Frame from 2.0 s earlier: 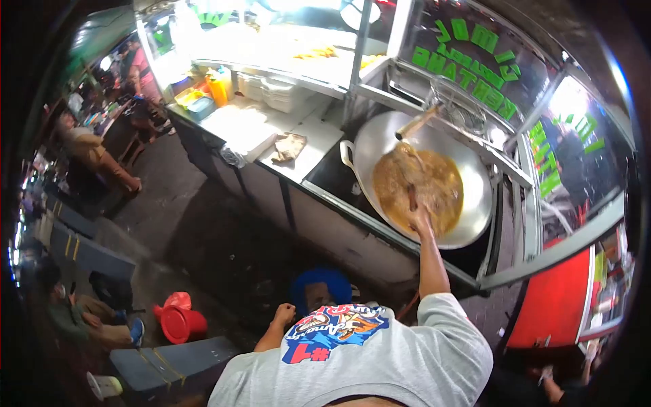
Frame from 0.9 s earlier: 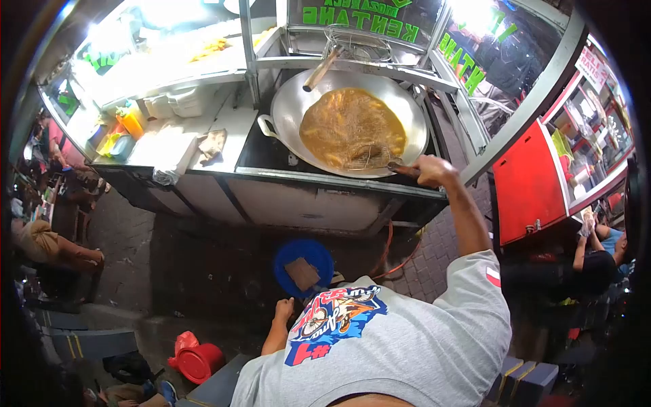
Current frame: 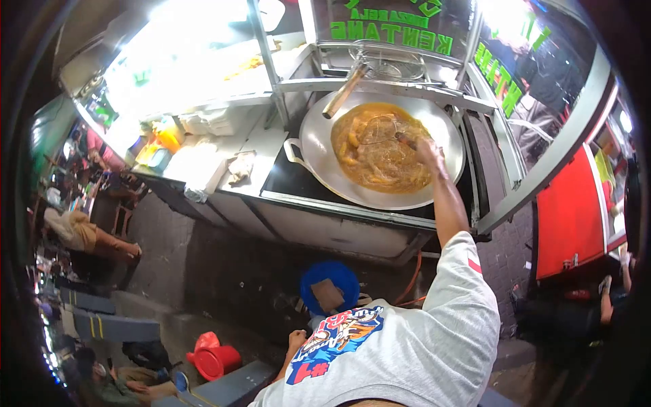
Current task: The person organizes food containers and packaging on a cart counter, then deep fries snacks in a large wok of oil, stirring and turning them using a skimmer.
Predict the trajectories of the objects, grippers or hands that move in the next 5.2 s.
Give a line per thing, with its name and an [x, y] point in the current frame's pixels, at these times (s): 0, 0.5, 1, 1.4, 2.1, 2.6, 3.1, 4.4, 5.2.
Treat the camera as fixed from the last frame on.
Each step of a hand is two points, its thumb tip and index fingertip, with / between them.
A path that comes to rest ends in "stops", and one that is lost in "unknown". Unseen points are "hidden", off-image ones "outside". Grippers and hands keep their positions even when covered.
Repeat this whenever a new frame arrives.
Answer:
wire skimmer with dark wooden handle: [399, 136] [380, 153] [335, 159] [362, 192] [399, 153] [356, 155] [396, 186] [357, 175] [430, 161]
left hand: [303, 329]/[303, 332] [289, 312]/[291, 314] [295, 328]/[296, 331] [298, 309]/[298, 311] [295, 330]/[295, 330] [298, 333]/[298, 334] [303, 307]/[303, 308] [300, 320]/[301, 322] [301, 317]/[302, 319]
right hand: [421, 153]/[417, 145] [386, 177]/[389, 172] [346, 193]/[347, 187] [392, 231]/[395, 210] [396, 177]/[398, 168] [365, 180]/[365, 175] [433, 227]/[429, 205] [375, 208]/[377, 188] [447, 198]/[448, 182]

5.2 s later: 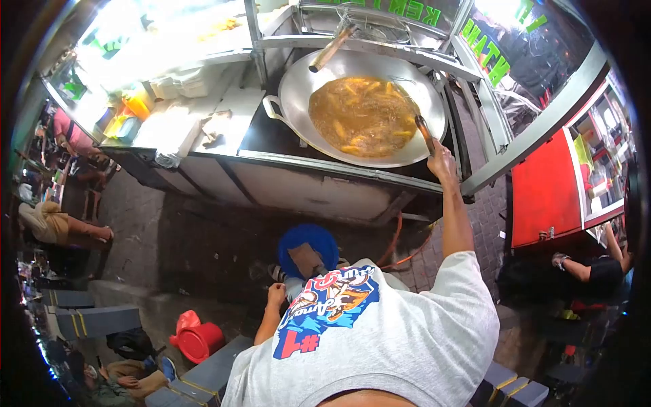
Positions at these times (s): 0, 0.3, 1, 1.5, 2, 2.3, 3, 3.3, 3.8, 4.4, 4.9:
wire skimmer with dark wooden handle: [418, 119] [396, 112] [336, 128] [403, 145] [411, 147] [391, 129] [395, 102] [358, 105] [332, 117] [414, 144] [396, 138]
left hand: [284, 284]/[285, 286] [283, 295]/[284, 296] [281, 294]/[283, 296] [290, 280]/[289, 282] [289, 285]/[288, 286] [286, 288]/[286, 289] [281, 296]/[281, 296] [278, 284]/[280, 284] [283, 304]/[283, 305] [286, 269]/[286, 271] [285, 288]/[286, 288]
right hand: [434, 156]/[435, 141] [392, 137]/[395, 135] [359, 164]/[360, 140] [447, 181]/[435, 168] [438, 162]/[433, 159] [396, 147]/[396, 147] [403, 130]/[405, 123] [353, 130]/[358, 128] [343, 153]/[346, 149] [461, 181]/[456, 160] [416, 163]/[414, 158]

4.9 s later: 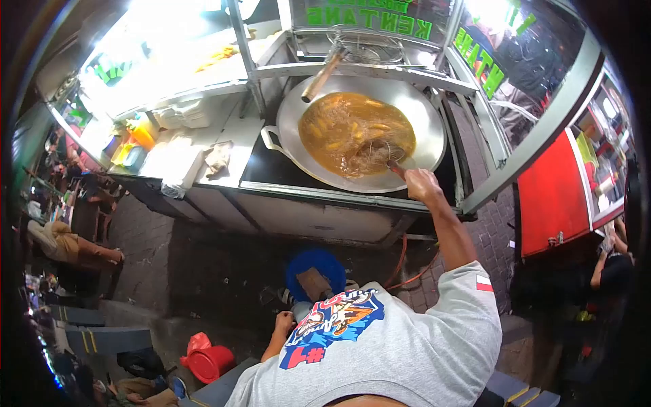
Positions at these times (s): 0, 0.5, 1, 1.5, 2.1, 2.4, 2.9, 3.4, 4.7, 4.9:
wire skimmer with dark wooden handle: [392, 164] [376, 125] [375, 132] [328, 155] [396, 170] [421, 180] [390, 161] [385, 131] [370, 167] [394, 166]
left hand: [291, 313]/[292, 313] [289, 309]/[291, 310] [286, 315]/[288, 316] [292, 310]/[292, 311] [295, 306]/[295, 307] [296, 298]/[297, 300] [293, 309]/[293, 309] [291, 305]/[291, 306] [293, 303]/[292, 310] [295, 298]/[297, 307]
right hand: [413, 187]/[411, 182] [393, 140]/[394, 136] [383, 152]/[383, 141] [342, 187]/[344, 182] [431, 209]/[430, 187] [471, 202]/[463, 186] [409, 182]/[408, 177] [408, 149]/[410, 142] [400, 201]/[400, 183] [440, 199]/[434, 177]

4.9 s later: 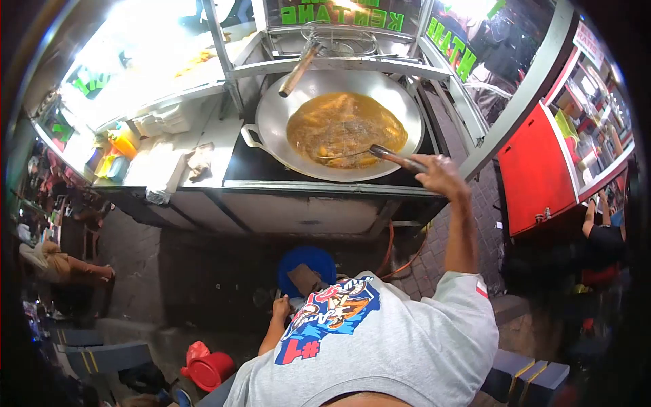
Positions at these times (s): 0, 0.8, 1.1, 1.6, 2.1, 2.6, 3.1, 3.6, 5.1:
wire skimmer with dark wooden handle: [373, 150] [363, 140] [351, 114] [344, 121] [311, 153] [369, 153] [380, 161] [352, 129] [361, 157]
left hand: [288, 294]/[291, 303] [286, 307]/[285, 314] [281, 306]/[288, 315] [279, 309]/[280, 313] [288, 309]/[290, 314] [284, 293]/[288, 300] [289, 310]/[289, 312] [286, 317]/[288, 320] [289, 301]/[290, 303]
right hand: [421, 178]/[414, 157] [369, 146]/[368, 141] [368, 124]/[365, 119] [346, 141]/[352, 135] [327, 184]/[327, 178] [413, 178]/[406, 158] [412, 176]/[405, 167] [359, 140]/[352, 125] [398, 193]/[395, 171]

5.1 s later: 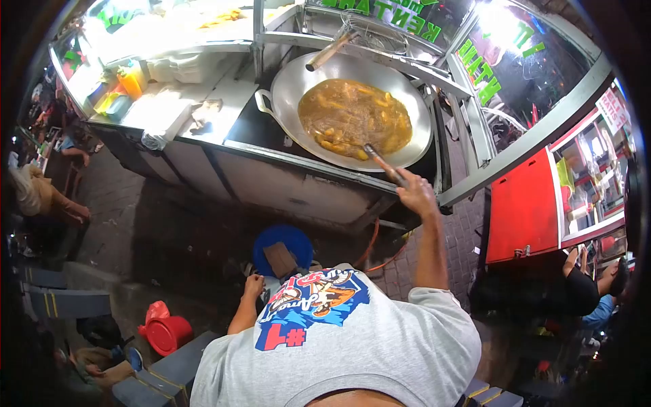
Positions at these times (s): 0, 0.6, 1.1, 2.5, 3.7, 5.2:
wire skimmer with dark wooden handle: [367, 149] [386, 154] [365, 113] [384, 43] stops
left hand: [262, 276]/[262, 279] [261, 280]/[262, 284] [258, 285]/[258, 288] [259, 284]/[259, 292] [292, 260]/[287, 264] [280, 259]/[278, 265]
right hand: [400, 191]/[401, 169] [418, 174]/[412, 166] [372, 127]/[372, 117] [393, 65]/[390, 61] [370, 279]/[369, 279] [360, 203]/[372, 184]

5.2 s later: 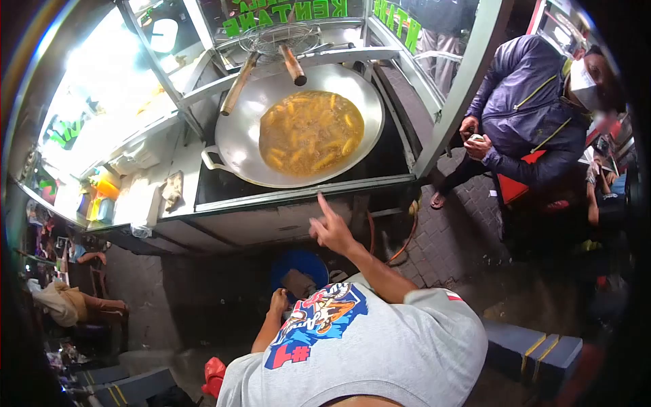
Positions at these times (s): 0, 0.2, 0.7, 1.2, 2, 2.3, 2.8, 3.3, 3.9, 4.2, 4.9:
wire skimmer with dark wooden handle: [285, 50] [285, 50] [285, 50] [285, 50] [285, 50] [285, 50] [285, 50] [286, 46] [338, 136] [339, 119] [274, 145]
left hand: [285, 290]/[287, 295] [285, 284]/[279, 280] [273, 295]/[277, 305] [285, 298]/[283, 302] [255, 262]/[242, 239] [175, 206]/[191, 212] [281, 307]/[281, 307] [284, 257]/[268, 235] [281, 304]/[279, 301] [274, 316]/[273, 315] [278, 320]/[278, 319]
right hand: [314, 223]/[322, 197] [293, 183]/[313, 160] [288, 196]/[311, 171] [328, 268]/[333, 268] [348, 279]/[348, 274] [335, 265]/[340, 268] [310, 66]/[302, 82] [297, 75]/[300, 82] [371, 183]/[369, 164] [349, 143]/[350, 136] [292, 170]/[290, 154]

